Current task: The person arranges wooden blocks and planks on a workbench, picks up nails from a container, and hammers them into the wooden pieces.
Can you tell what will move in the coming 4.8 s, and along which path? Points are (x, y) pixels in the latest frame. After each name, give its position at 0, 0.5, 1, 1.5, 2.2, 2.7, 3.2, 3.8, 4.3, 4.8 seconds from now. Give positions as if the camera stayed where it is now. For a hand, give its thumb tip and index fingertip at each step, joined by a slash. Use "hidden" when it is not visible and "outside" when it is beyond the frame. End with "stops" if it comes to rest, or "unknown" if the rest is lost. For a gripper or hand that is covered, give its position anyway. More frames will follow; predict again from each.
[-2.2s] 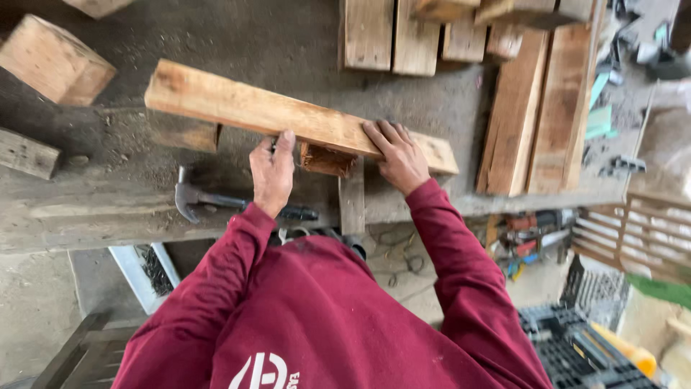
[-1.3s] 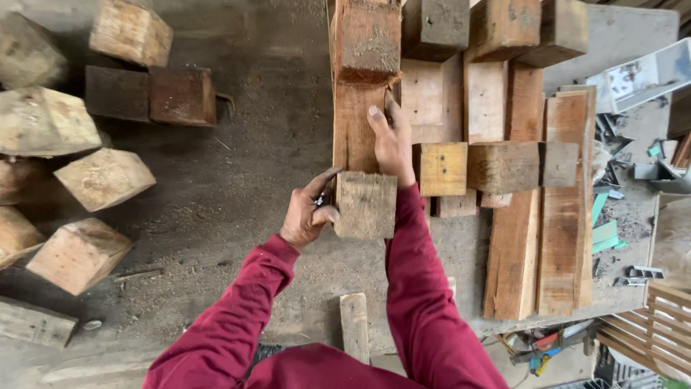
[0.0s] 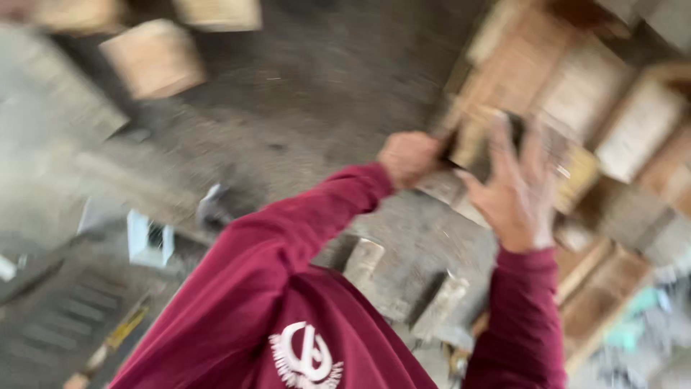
pinkish tan wooden block: (153, 59) (153, 59) (153, 59) (153, 59) (172, 61) (193, 61) (201, 64) (196, 60) (218, 92) (197, 94)
pale cream wooden block: (219, 13) (219, 13) (219, 13) (219, 13) (219, 13) (219, 13) (254, 61) (249, 72) (266, 99) (267, 97)
bunch of dark nails: (417, 164) (409, 166) (170, 268) (141, 239) hidden hidden hidden hidden hidden hidden
left hand: (452, 167)/(429, 156) (421, 161)/(431, 155) (178, 250)/(181, 249) (162, 219)/(161, 214) (174, 108)/(104, 72) (192, 87)/(137, 57) (195, 98)/(146, 60) (196, 91)/(157, 7) (222, 133)/(192, 50) (252, 126)/(255, 60)
right hand: (460, 172)/(503, 109) (395, 193)/(395, 156) (169, 286)/(146, 274) (139, 241)/(133, 232) (148, 122)/(156, 88) (182, 25)/outside (259, 100)/(276, 35) (245, 98)/(259, 28) (264, 122)/(285, 61) outside

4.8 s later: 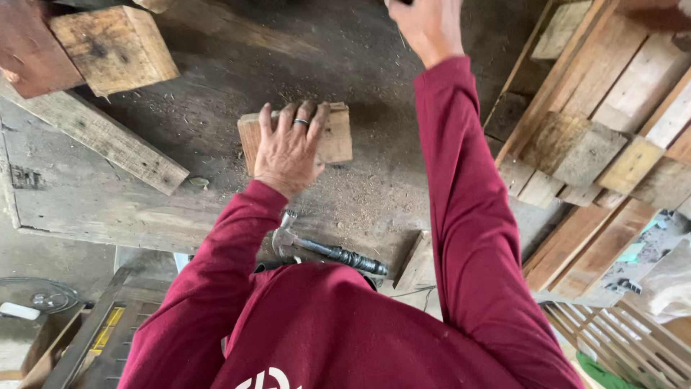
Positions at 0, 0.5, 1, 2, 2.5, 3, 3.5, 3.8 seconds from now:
pinkish tan wooden block: (259, 140) (257, 141) (250, 148) (330, 78) (370, 44) stops
pale cream wooden block: (333, 134) (332, 149) (323, 161) (363, 113) (370, 111) stops
gray wooden block with pale side: outside outside outside outside outside outside (301, 153) (320, 159)
left hand: (322, 164)/(321, 102) (309, 178)/(326, 120) (310, 191)/(323, 134) unknown
right hand: (389, 12)/outside (374, 180)/(383, 137) (356, 189)/(369, 151) (356, 183)/(394, 167) (398, 132)/(409, 124) (298, 27)/outside (342, 199)/(358, 174) (362, 184)/(395, 157)

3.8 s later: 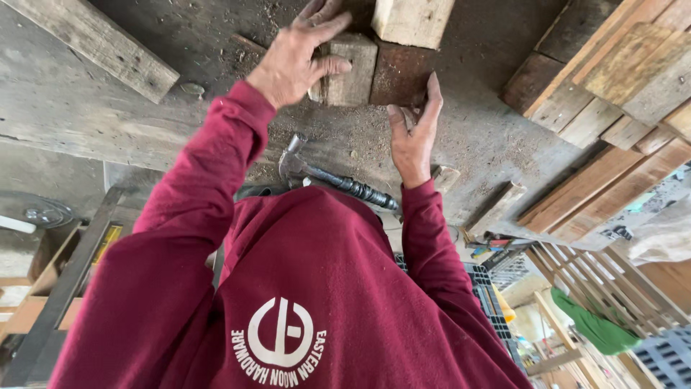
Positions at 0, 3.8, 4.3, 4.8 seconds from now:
gray wooden block with pale side: (344, 71) (340, 56) (340, 53) (336, 59)
left hand: (348, 69)/(343, 13) outside outside outside
right hand: (392, 108)/(436, 77) (326, 68)/(322, 56) (327, 61)/(322, 54) (327, 71)/(321, 59)

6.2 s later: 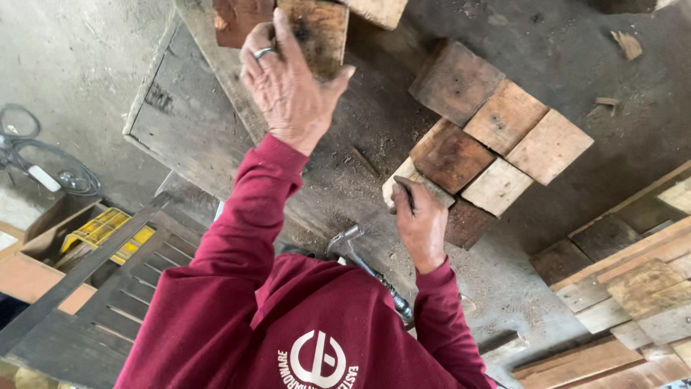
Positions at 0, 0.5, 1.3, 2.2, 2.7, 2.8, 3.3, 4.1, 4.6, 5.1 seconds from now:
gray wooden block with pale side: (416, 188) (411, 191) (419, 195) (400, 191) (405, 192) (413, 201) stops
yellowish wooden block with dark stain: (313, 38) (335, 58) (410, 132) (401, 140) stops
red-orange wooden block: (240, 22) (240, 22) (240, 22) (240, 22) (284, 114) (293, 131) (281, 173) (297, 174) (363, 173) (375, 176)
bunch of dark nails: (409, 198) (416, 194) (429, 205) (416, 203) (435, 213) (439, 223) hidden hidden hidden hidden
left hand: (348, 72)/(271, 5) (350, 81)/(304, 28) (423, 150)/(387, 102) (393, 136)/(354, 97) unknown
right hand: (399, 186)/(400, 179) (406, 178)/(409, 171) (419, 189)/(417, 189) (407, 186)/(409, 187) (424, 197)/(422, 195) (426, 210)/(422, 208) (343, 189)/(354, 164) (331, 177)/(347, 154) (356, 224)/(349, 212) (360, 220)/(369, 200)

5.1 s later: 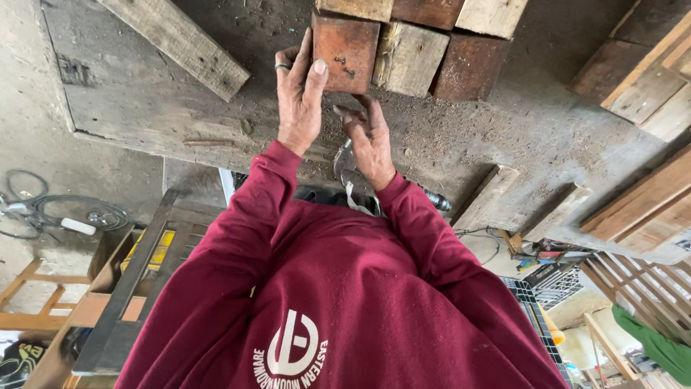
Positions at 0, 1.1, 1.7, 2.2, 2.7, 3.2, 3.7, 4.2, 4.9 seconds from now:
yellowish wooden block with dark stain: (354, 8) (354, 8) (354, 8) (354, 8) (354, 8) (354, 8) (354, 8) (354, 8) outside
red-orange wooden block: (344, 53) (366, 64) (257, 18) outside stops
olive gray wooden block: hidden hidden hidden outside outside (309, 85) (344, 59) (351, 58) (357, 75)
left hand: (322, 65)/(310, 31) (388, 18)/outside (247, 40)/(200, 4) outside outside (339, 112)/(257, 60) (344, 67)/(297, 24) (353, 59)/(306, 2) outside
right hand: (351, 119)/(353, 92) (362, 87)/(342, 93) (282, 64)/(285, 43) outside outside (385, 92)/(378, 77) (348, 124)/(358, 93) (353, 116)/(352, 100) outside

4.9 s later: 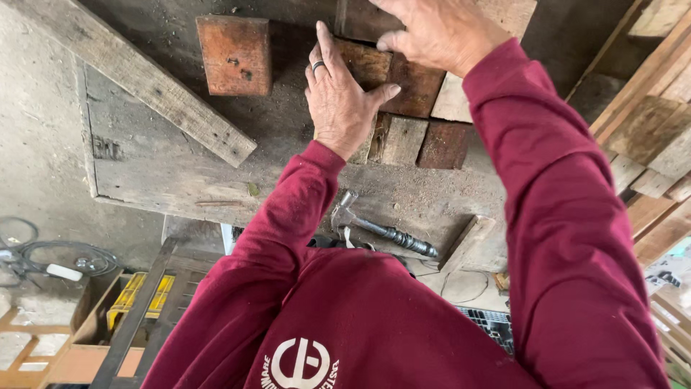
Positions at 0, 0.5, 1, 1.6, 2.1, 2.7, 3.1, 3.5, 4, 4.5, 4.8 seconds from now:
gray-brown wooden block: (365, 18) (365, 30) (454, 98) (442, 238) (457, 264) (456, 246) (456, 246) (460, 245) (471, 248) hidden hidden
yellowish wooden block with dark stain: (362, 67) (356, 65) (278, 121) (405, 223) (483, 258) (529, 255) (537, 259) (533, 253) stops
olive gray wooden block: (362, 146) (362, 146) (362, 146) (362, 146) (362, 146) (362, 146) (362, 146) (362, 146) (362, 146) (362, 146) (336, 143)
left hand: (397, 88)/(313, 26) (387, 94)/(312, 41) (302, 169)/(228, 109) (398, 260)/(417, 214) (482, 296)/(515, 264) (526, 279)/(563, 253) (525, 283)/(567, 266) (454, 266)/(480, 237) (461, 272)/(484, 244) (369, 198)/(348, 181) (377, 243)/(381, 220)
right hand: (381, 49)/outside (386, 48)/(404, 46) (453, 152)/(507, 103) (433, 260)/(469, 241) (444, 267)/(474, 257) (533, 283)/(535, 275) (521, 280)/(514, 271) (468, 274)/(487, 257) (470, 284)/(496, 276) (372, 202)/(377, 187) (337, 171)/(333, 126)

